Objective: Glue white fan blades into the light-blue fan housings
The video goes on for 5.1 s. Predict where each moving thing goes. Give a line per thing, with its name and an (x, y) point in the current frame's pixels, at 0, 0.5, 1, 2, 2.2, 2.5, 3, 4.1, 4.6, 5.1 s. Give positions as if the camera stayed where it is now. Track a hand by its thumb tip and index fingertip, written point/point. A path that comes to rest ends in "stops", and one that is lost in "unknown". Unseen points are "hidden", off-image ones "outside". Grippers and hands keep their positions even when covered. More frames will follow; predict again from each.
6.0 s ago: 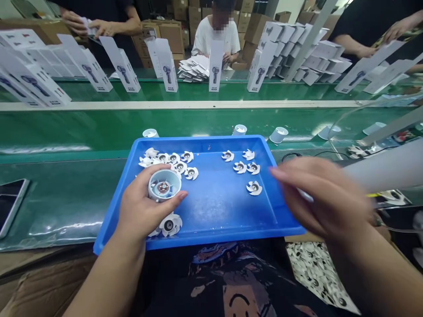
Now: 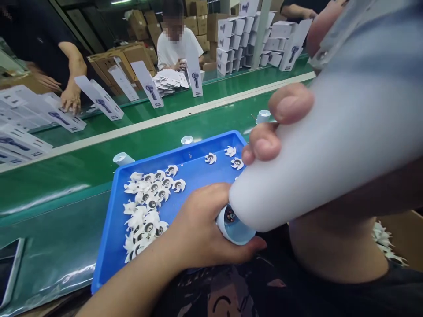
light-blue fan housing: (236, 224) (233, 219) (104, 225) (115, 228) (130, 230) (144, 230) (151, 248) (85, 192) (85, 192) hidden
white fan blade: hidden hidden hidden (213, 204) (213, 203) (196, 208) (184, 226) (73, 186) hidden hidden
white glue dispenser with green cap: (337, 141) hidden hidden (264, 190) (264, 190) (264, 190) hidden hidden hidden hidden
left hand: (259, 239)/(248, 216) (244, 246)/(234, 188) (124, 222)/(95, 216) (128, 232)/(112, 211) (138, 236)/(124, 212) (157, 234)/(141, 215) (148, 245)/(136, 233) (80, 179)/(72, 173) unknown

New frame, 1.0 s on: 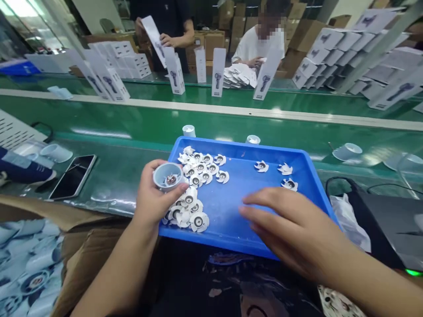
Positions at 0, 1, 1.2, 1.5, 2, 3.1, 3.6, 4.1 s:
light-blue fan housing: (168, 178) (176, 185) (184, 193) (196, 199) (209, 220) (150, 142) (150, 142) hidden
white fan blade: hidden (239, 208) (240, 207) (224, 203) (209, 213) (146, 134) hidden hidden
cardboard box of light-blue housings: (46, 264) (46, 264) (46, 264) (46, 264) (46, 264) (46, 264) (46, 264) outside
left hand: (189, 185)/(166, 167) (191, 195)/(182, 170) (195, 203)/(188, 176) (209, 209)/(204, 186) (217, 218)/(217, 203) (153, 131)/(148, 123) unknown
right hand: (239, 221)/(224, 218) (242, 209)/(239, 209) (242, 210)/(238, 209) (228, 215)/(221, 202) (216, 222)/(202, 219) unknown

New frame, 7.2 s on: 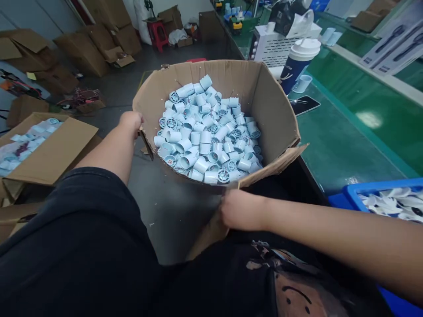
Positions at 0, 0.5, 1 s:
cardboard box of light-blue housings: (215, 130) (208, 128) (201, 132)
right hand: (218, 216)/(222, 216) (220, 193)/(219, 191) (280, 216)/(270, 213)

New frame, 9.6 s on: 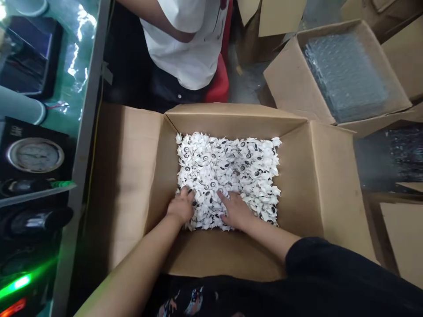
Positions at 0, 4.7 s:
left hand: (190, 210)/(195, 195) (207, 204)/(200, 195)

